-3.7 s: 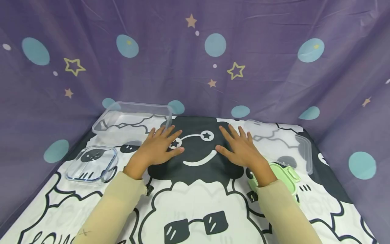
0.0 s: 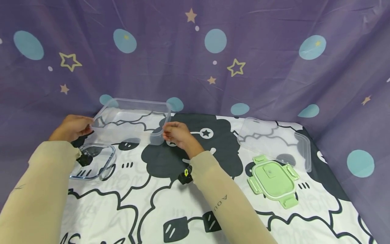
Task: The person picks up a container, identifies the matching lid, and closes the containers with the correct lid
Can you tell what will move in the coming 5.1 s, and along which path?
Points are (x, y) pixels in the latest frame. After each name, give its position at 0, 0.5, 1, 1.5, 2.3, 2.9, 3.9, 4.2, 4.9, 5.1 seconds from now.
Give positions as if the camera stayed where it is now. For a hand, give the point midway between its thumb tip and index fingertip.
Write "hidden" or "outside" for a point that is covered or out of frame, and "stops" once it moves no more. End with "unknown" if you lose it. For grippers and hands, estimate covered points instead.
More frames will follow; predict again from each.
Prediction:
clear rectangular plastic container: (132, 121) (132, 121) (134, 117) (145, 113) (171, 112) (188, 114) (202, 124) (203, 126) stops
left hand: (89, 122) (88, 124) (92, 123) (101, 117) (127, 118) (144, 119) (160, 128) (163, 129) (166, 130) (166, 130)
right hand: (158, 126) (160, 126) (163, 123) (176, 120) (204, 119) (223, 119) (237, 133) stops

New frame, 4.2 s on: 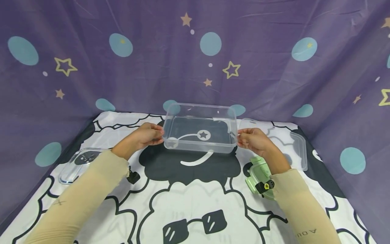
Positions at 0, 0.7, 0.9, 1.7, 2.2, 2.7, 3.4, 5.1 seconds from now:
right hand: (234, 135) (234, 135) (234, 135) (234, 136) (248, 134) (267, 137) (295, 148) (301, 147)

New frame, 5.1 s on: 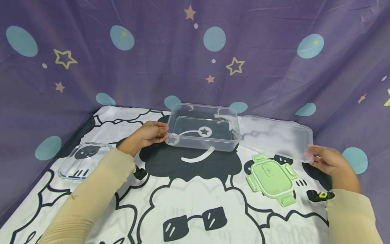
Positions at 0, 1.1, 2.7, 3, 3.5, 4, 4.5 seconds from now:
translucent rectangular plastic lid: (275, 138) (286, 127) hidden (248, 105) (231, 105) (220, 105) (212, 103)
left hand: (164, 128) (164, 128) (162, 114) (166, 109) (176, 103) (179, 101) (173, 100)
right hand: (303, 146) (320, 129) unknown

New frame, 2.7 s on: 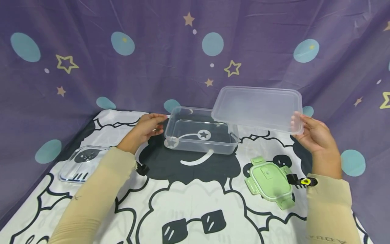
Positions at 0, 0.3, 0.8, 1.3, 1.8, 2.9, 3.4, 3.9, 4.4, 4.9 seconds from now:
translucent rectangular plastic lid: hidden (246, 108) (229, 107) (219, 107) (210, 106) (209, 104) stops
left hand: (162, 117) (166, 112) (175, 106) (178, 104) (172, 103) (167, 104) (167, 104) (167, 104) (166, 106) (164, 107)

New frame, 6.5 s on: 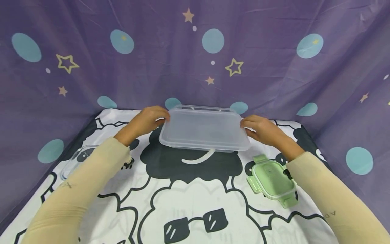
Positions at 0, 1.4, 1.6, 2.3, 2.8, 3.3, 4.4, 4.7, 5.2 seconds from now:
left hand: (162, 121) (166, 115) (166, 115) (166, 114) (167, 114) (167, 114) (173, 106) stops
right hand: (239, 129) (234, 122) (234, 122) (235, 123) (235, 123) (235, 120) (227, 111) stops

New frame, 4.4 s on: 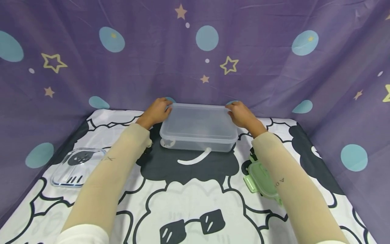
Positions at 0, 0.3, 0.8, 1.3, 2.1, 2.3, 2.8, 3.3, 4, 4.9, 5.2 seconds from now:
left hand: (168, 105) (168, 106) (168, 106) (168, 106) (166, 108) (167, 110) (173, 121) (173, 134) (167, 140) stops
right hand: (222, 110) (223, 110) (223, 111) (223, 111) (223, 112) (222, 116) (220, 126) (220, 137) (223, 143) stops

